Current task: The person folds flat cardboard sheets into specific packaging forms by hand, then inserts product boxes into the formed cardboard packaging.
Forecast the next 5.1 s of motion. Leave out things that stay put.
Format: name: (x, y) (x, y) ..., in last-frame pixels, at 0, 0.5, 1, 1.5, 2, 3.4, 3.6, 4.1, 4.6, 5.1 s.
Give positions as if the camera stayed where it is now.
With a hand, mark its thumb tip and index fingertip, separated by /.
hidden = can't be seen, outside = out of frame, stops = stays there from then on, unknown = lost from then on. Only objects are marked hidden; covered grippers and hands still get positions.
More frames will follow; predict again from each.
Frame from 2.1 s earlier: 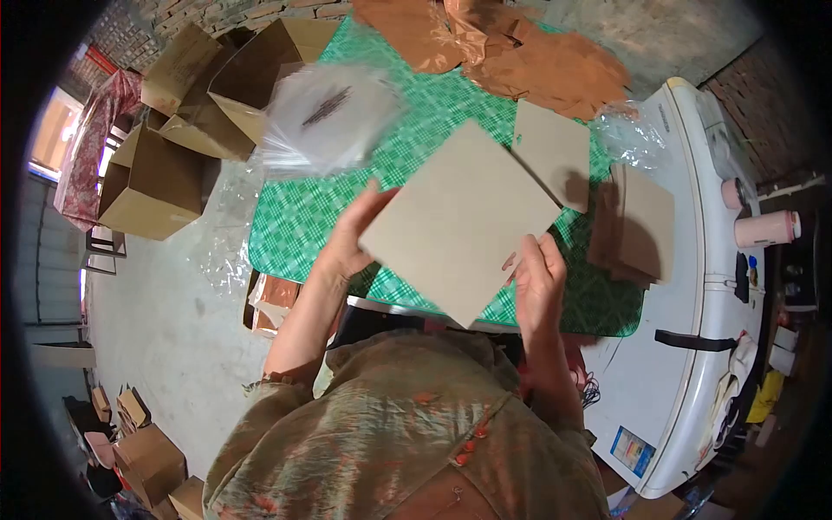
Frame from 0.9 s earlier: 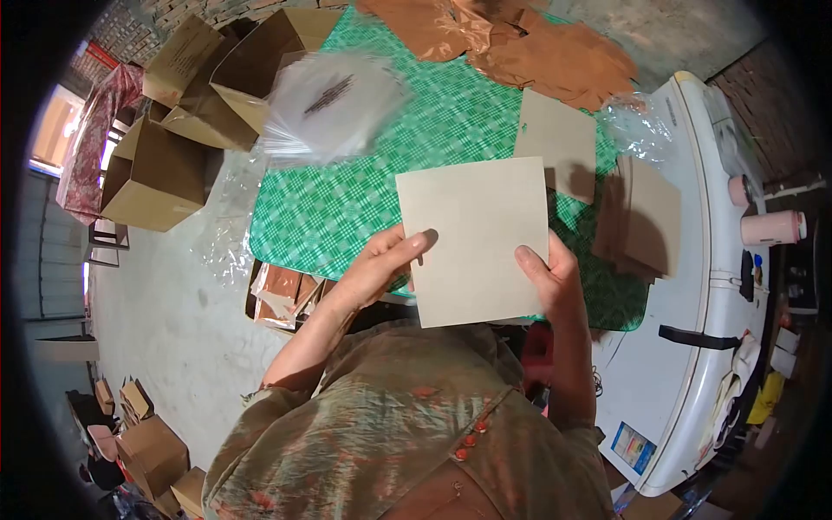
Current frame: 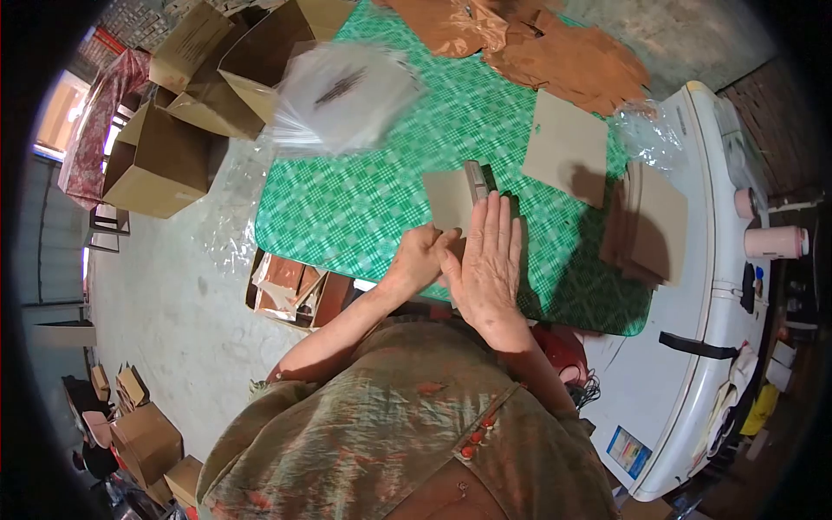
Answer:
stack of beige cardboard cards: (465, 214) (487, 227) (484, 236) (466, 232) (456, 239) (470, 257) (472, 257) (476, 256) (463, 259) (463, 263)
left hand: (452, 230)/(453, 241) (451, 235)/(443, 249) (453, 250)/(447, 268) (451, 245)/(445, 259) (449, 236)/(441, 259) (466, 237)/(444, 258) (463, 236)/(441, 258) (459, 232)/(447, 250) (480, 243)/(458, 237) (475, 247)/(446, 253)
right hand: (441, 254)/(487, 201) (409, 284)/(457, 224) (506, 240)/(550, 207) (474, 255)/(493, 215) (464, 266)/(472, 227) (501, 259)/(494, 231) (504, 257)/(499, 228) (512, 255)/(512, 225) (475, 270)/(487, 232) (487, 272)/(494, 236)

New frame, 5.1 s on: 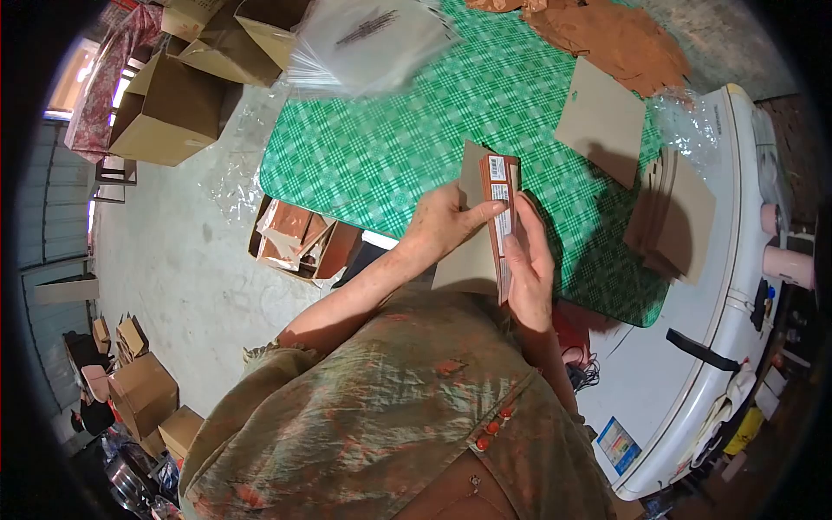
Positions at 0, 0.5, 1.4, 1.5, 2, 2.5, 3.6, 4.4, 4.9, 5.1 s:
stack of beige cardboard cards: (484, 224) (489, 225) (494, 226) (496, 226) (500, 213) (531, 212) (608, 121) stops
left hand: (498, 209)/(466, 212) (502, 204)/(466, 217) (489, 195)/(473, 198) (488, 197)/(475, 197) (476, 180)/(475, 192) (518, 168)/(523, 172) (575, 117)/(572, 101) (663, 230)/(664, 212) (662, 235)/(657, 217) (658, 214)/(651, 209)
right hand: (510, 237)/(521, 199) (512, 247)/(524, 204) (528, 245)/(536, 205) (533, 243)/(538, 205) (552, 231)/(534, 220) (595, 197)/(573, 185) (635, 110)/(642, 115) (703, 239)/(709, 237) stops

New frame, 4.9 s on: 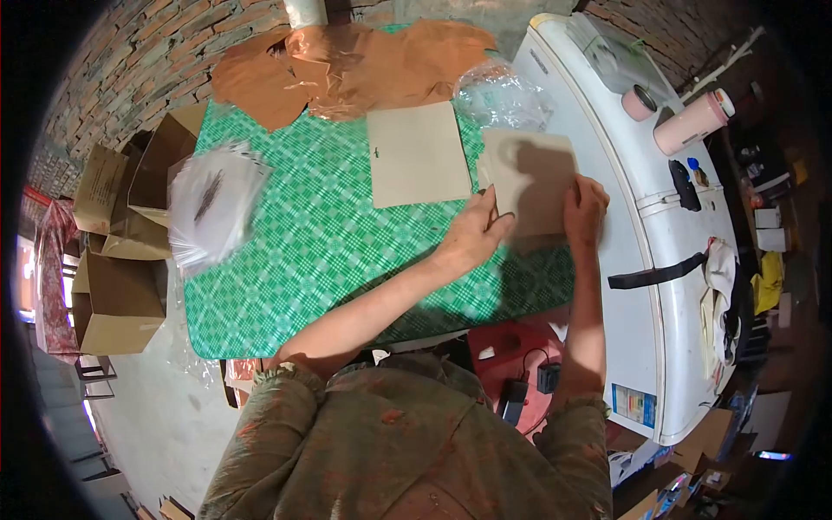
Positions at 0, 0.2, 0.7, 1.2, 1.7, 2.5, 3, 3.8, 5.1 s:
stack of beige cardboard cards: (530, 185) (526, 187) (526, 192) (527, 184) (508, 157) (301, 225) (301, 256) (323, 278) (347, 248)
left hand: (508, 218)/(497, 204) (493, 203)/(489, 201) (484, 200)/(480, 207) (497, 180)/(492, 189) (450, 175)/(447, 183) (278, 265)/(266, 249) (279, 272)/(288, 257) (293, 276)/(305, 263) (295, 273)/(305, 267)
right hand: (571, 188)/(576, 176) (566, 190)/(572, 175) (559, 192)/(563, 175) (562, 188)/(567, 174) (565, 175)/(567, 160) (352, 241)/(344, 232) (355, 243)/(354, 238) (372, 256)/(372, 267) (367, 252)/(370, 264)

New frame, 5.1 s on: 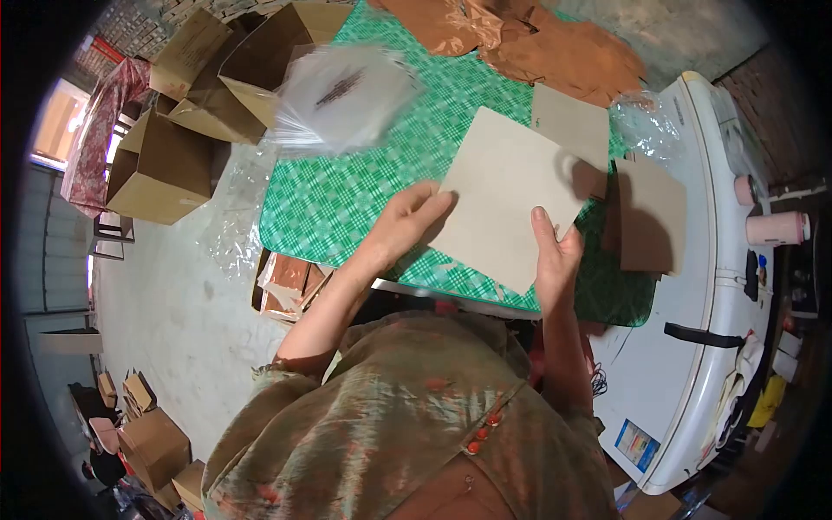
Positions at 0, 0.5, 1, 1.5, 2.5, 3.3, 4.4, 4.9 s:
stack of beige cardboard cards: (511, 198) (508, 207) (522, 208) (528, 212) (525, 215) (522, 216) (476, 206) (465, 254)
left hand: (452, 198)/(453, 197) (474, 218)/(457, 167) (495, 256)/(507, 212) (501, 259)/(513, 222) (499, 251)/(499, 227) (492, 243)/(489, 216) (461, 263)/(464, 254) (400, 233)/(412, 234)
right hand: (537, 210)/(529, 222) (525, 217)/(519, 210) (523, 217)/(513, 212) (530, 214)/(517, 208) (531, 214)/(524, 204) (520, 215)/(517, 208) (507, 245)/(486, 234) (527, 262)/(525, 241)

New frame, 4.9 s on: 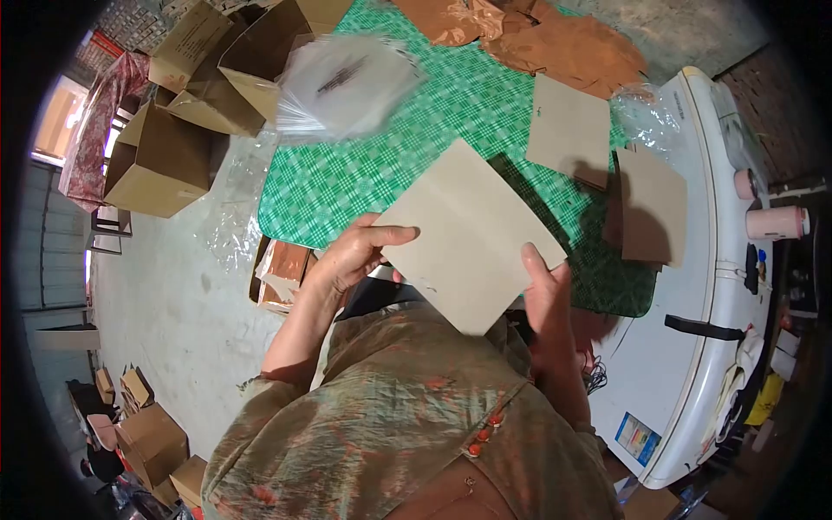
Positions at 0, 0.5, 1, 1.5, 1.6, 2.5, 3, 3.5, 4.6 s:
stack of beige cardboard cards: (468, 238) (450, 229) (448, 228) (449, 219) (451, 217) (426, 228) (441, 235) (443, 236) (449, 238)
left hand: (403, 215)/(414, 218) (433, 231)/(438, 227) (435, 229)/(443, 235) (438, 226)/(442, 228) (439, 225)/(441, 222) (438, 220)/(445, 225) (446, 224)/(451, 231) (463, 228)/(457, 231) (457, 229)/(455, 235)
right hand: (530, 247)/(528, 226) (504, 240)/(502, 224) (443, 255)/(489, 203) (472, 253)/(490, 210) (494, 227)/(518, 192) (448, 266)/(453, 220) (477, 246)/(472, 218) (478, 247)/(471, 221) (487, 267)/(488, 236)

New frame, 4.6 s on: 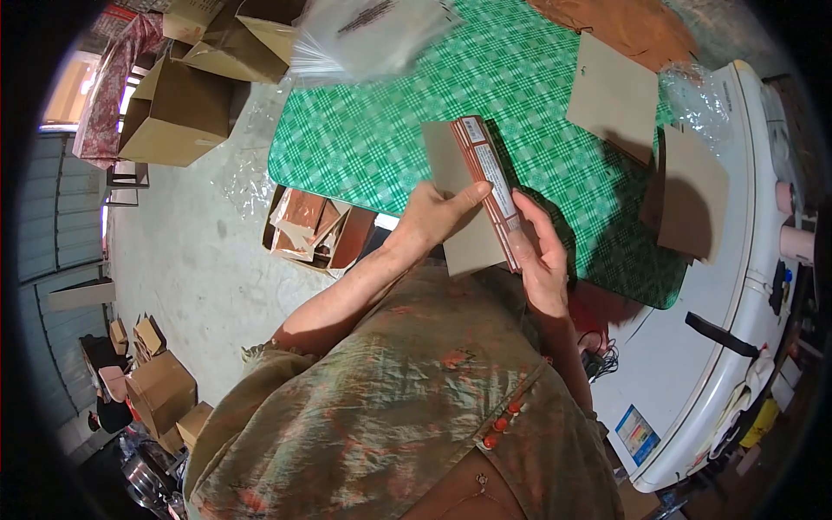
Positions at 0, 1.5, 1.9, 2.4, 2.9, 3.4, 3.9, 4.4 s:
stack of beige cardboard cards: (474, 195) (482, 194) (484, 195) (496, 194) (519, 207) (603, 88) (629, 94) (628, 97)
left hand: (485, 186)/(481, 192) (471, 184)/(474, 189) (469, 183)/(473, 183) (470, 187)/(476, 172) (494, 172)/(509, 170) (599, 55)/(591, 64) (630, 91)/(617, 74) (674, 195)/(665, 181)
right hand: (514, 232)/(518, 198) (516, 229)/(523, 195) (524, 227)/(530, 192) (553, 227)/(527, 214) (589, 189)/(549, 172) (685, 191)/(708, 183) (690, 244)/(724, 243) (708, 243)/(723, 242)

